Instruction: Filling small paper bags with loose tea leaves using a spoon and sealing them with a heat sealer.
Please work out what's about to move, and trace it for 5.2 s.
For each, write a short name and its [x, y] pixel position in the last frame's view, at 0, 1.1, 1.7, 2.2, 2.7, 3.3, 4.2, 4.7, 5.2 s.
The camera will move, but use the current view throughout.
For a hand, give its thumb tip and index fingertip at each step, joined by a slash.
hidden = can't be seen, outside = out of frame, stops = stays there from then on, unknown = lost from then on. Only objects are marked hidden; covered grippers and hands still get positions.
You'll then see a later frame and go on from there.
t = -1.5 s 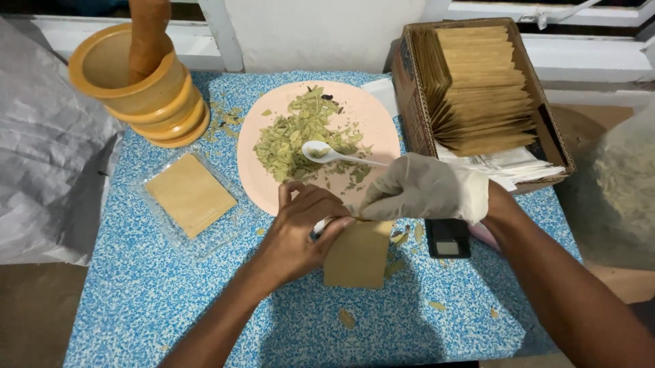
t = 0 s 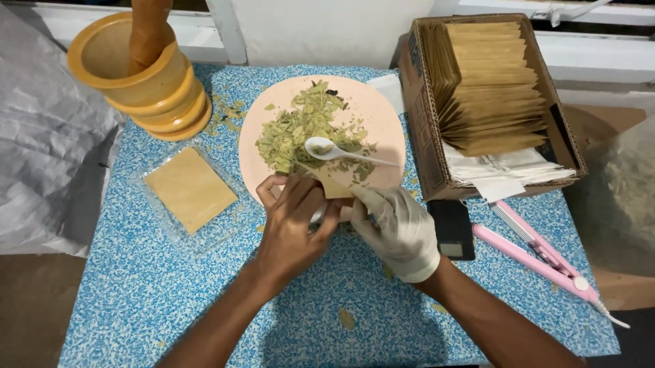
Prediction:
brown paper pouch: [330, 184] [325, 185] [354, 161] [351, 161] [348, 163] [352, 163] [367, 174] [364, 177] [364, 181]
small white tea bag: [317, 213] [313, 215] [287, 191] [285, 187] [280, 186] [282, 187] [291, 183] stops
left hand: [342, 201]/[330, 214] [335, 202]/[328, 214] [310, 175]/[308, 172] [306, 172]/[310, 178] [300, 169]/[308, 173] [302, 170]/[311, 173] [312, 177]/[315, 179] [314, 176]/[316, 177] [309, 173]/[315, 174]
right hand: [360, 196]/[366, 201] [348, 207]/[345, 194] [391, 170]/[404, 163] [389, 172]/[399, 163] [392, 178]/[390, 180] [382, 179]/[383, 163] [390, 183]/[378, 168] [395, 179]/[386, 171] [394, 179]/[385, 170]

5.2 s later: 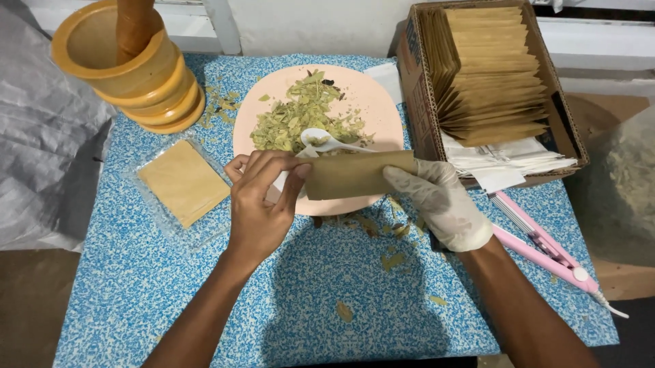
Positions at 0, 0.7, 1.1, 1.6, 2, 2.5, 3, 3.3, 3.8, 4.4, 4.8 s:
brown paper pouch: [359, 175] [358, 172] [357, 177] [356, 176] [362, 166] [361, 164] [362, 160] [359, 170] [353, 175] stops
right hand: [390, 173]/[381, 163] [390, 178]/[377, 167] [386, 184]/[368, 178] [380, 184]/[364, 176] [393, 186]/[376, 183] [393, 185]/[374, 182] [411, 184]/[397, 174] [388, 186]/[368, 178] [374, 193]/[358, 179] [384, 198]/[370, 183] [381, 198]/[370, 182]

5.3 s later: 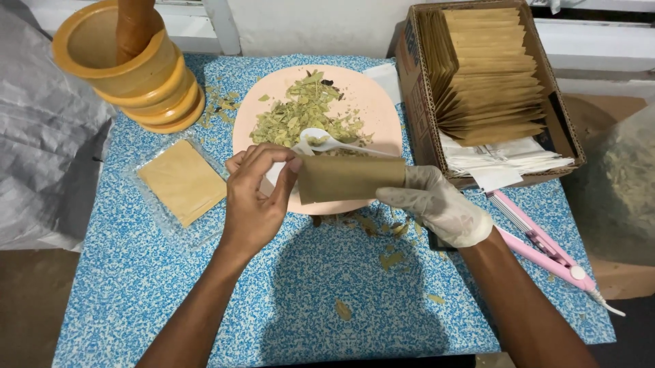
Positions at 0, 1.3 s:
brown paper pouch: [351, 179] [321, 213]
small white tea bag: [277, 172] [364, 170]
left hand: [294, 160]/[302, 161] [370, 267]/[366, 177]
right hand: [377, 196]/[364, 177] [366, 247]/[358, 281]

